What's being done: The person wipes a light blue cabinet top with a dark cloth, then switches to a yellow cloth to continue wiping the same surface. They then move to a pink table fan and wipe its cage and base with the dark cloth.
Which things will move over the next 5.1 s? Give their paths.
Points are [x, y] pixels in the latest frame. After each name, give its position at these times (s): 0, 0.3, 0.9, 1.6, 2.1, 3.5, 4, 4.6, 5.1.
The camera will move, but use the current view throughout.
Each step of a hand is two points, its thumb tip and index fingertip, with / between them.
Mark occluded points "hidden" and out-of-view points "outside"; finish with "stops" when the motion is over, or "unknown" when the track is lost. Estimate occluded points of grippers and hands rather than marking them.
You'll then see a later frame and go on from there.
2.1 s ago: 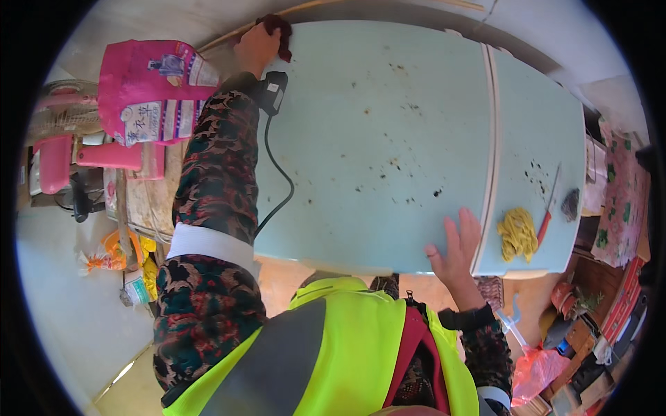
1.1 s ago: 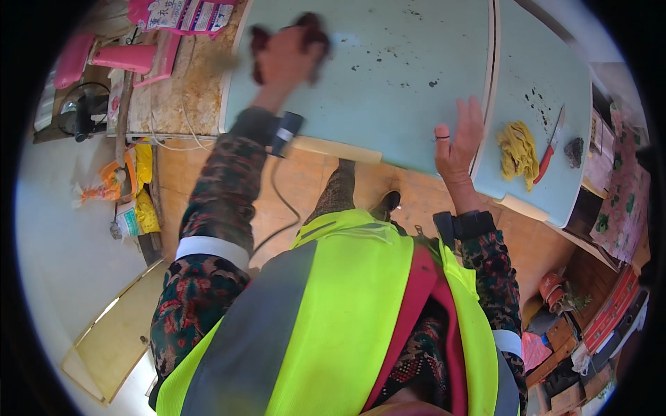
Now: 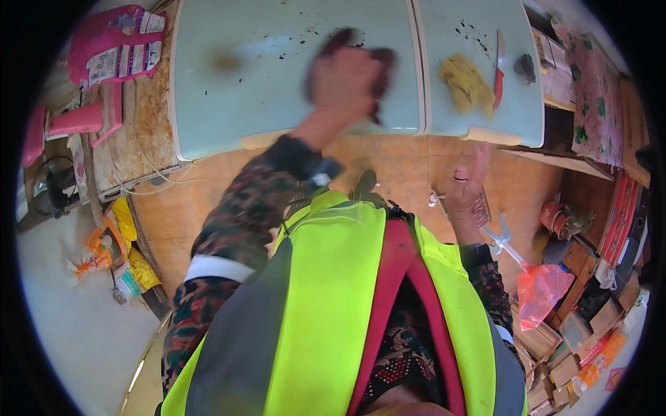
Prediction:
dark maroon cloth: [351, 71] [218, 103] [275, 74] [340, 68] [359, 69] [199, 116] [354, 89] [191, 109] [177, 159]
yellow cloth: [466, 84] [466, 84] [466, 84] [466, 84] [466, 84] [466, 84] [466, 84] [466, 84] [418, 75]
left hand: [368, 89]/[374, 66] [242, 108]/[220, 84] [306, 90]/[293, 53] [354, 92]/[359, 56] [375, 90]/[380, 57] [224, 110]/[205, 97] [371, 105]/[378, 88] [198, 98]/[180, 98] [193, 103]/[175, 106]
right hand: [460, 165]/[476, 146] [463, 182]/[477, 165] [459, 194]/[478, 183] [448, 189]/[471, 178] [438, 178]/[461, 163] [425, 144]/[427, 127] [431, 117]/[433, 98] [469, 47]/[478, 37] [422, 37]/[418, 33]

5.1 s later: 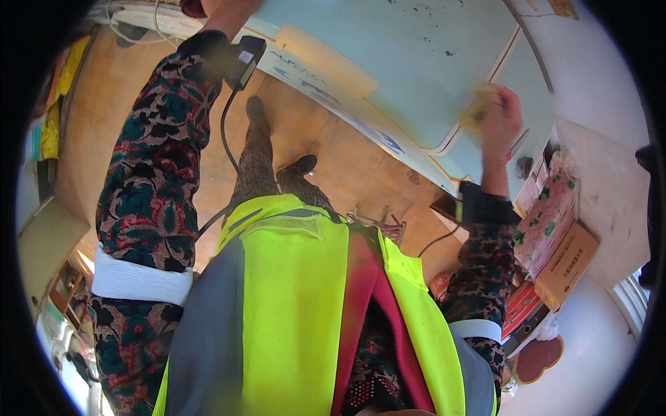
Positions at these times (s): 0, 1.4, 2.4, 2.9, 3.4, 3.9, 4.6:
yellow cloth: [477, 112] [446, 70] [446, 67] [449, 67] [450, 71] [447, 74] [441, 80]
right hand: [486, 93]/[486, 88] [386, 70]/[388, 71] [378, 64]/[381, 64] [381, 65]/[386, 66] stops

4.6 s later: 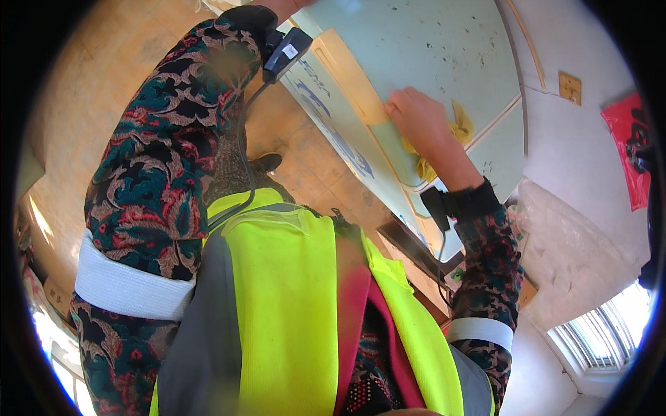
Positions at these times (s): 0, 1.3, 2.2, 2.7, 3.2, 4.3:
yellow cloth: [442, 135] [419, 128] [421, 135] [416, 130] [408, 123] [408, 130]
right hand: [389, 104]/[395, 105] [374, 82]/[381, 79] [380, 87]/[384, 88] [372, 78]/[379, 78] [369, 72]/[374, 70] [363, 68]/[371, 67]

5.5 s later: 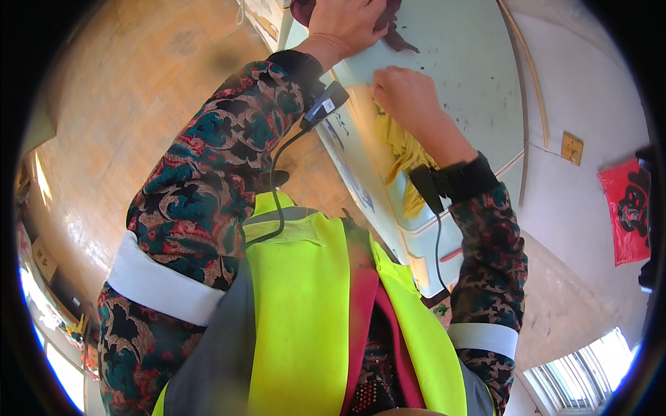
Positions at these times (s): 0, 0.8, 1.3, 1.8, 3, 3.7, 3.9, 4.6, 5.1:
dark maroon cloth: [352, 10] [347, 9] [346, 9] [367, 27] hidden hidden hidden hidden hidden
yellow cloth: [402, 151] [398, 145] [406, 153] [407, 181] [423, 185] [432, 172] [435, 183] [440, 186] [441, 180]
left hand: [384, 23]/[381, 0] [382, 22]/outside [384, 21]/outside [380, 18]/[375, 0] [391, 16]/outside [400, 10]/outside [401, 11]/outside [407, 10]/outside [408, 6]/outside
right hand: [376, 94]/[381, 92] [374, 87]/[377, 85] [374, 91]/[382, 88] [390, 133]/[398, 133] [409, 150]/[411, 150] [413, 133]/[415, 133] [414, 142]/[418, 142] [420, 154]/[424, 157] [421, 146]/[427, 151]

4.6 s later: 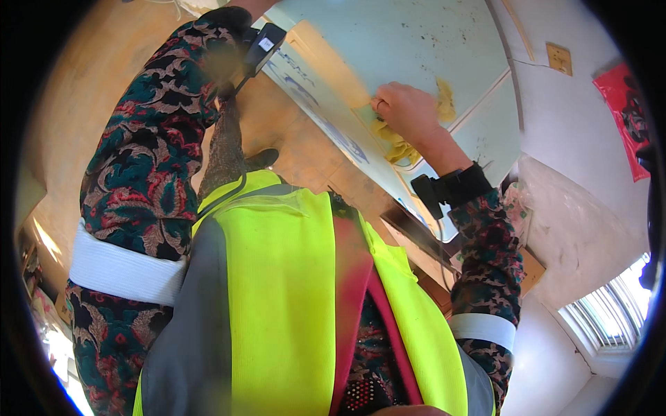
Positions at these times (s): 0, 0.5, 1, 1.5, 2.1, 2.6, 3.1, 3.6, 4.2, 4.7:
yellow cloth: [410, 131] [410, 124] [434, 116] [427, 119] [433, 116] [437, 117] [430, 114] [434, 121] stops
right hand: [377, 102]/[384, 104] [376, 93]/[385, 97] [377, 107]/[389, 104] [372, 101]/[383, 93] [373, 101]/[389, 89] [378, 104]/[392, 93] [398, 115]/[413, 106] [371, 109]/[384, 103] [388, 101]/[394, 99] [378, 104]/[386, 98]

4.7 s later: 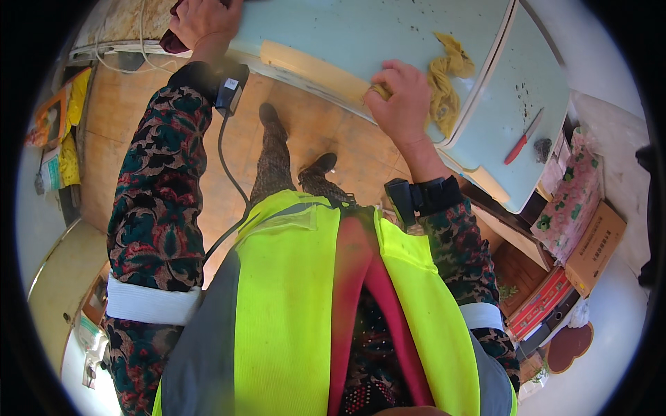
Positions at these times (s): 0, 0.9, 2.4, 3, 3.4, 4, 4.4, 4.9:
dark maroon cloth: [196, 17] [179, 35] [217, 8] outside outside outside outside outside
yellow cloth: [439, 87] [429, 89] [370, 58] [424, 55] outside [490, 51] outside [500, 13]
left hand: outside outside outside outside outside [241, 4]/outside [238, 8]/outside [234, 15]/outside
right hand: [373, 91]/[376, 81] [379, 77]/[390, 66] [298, 38]/[297, 28] [405, 52]/[429, 27] outside [472, 33]/[505, 37] outside [490, 8]/[506, 8]

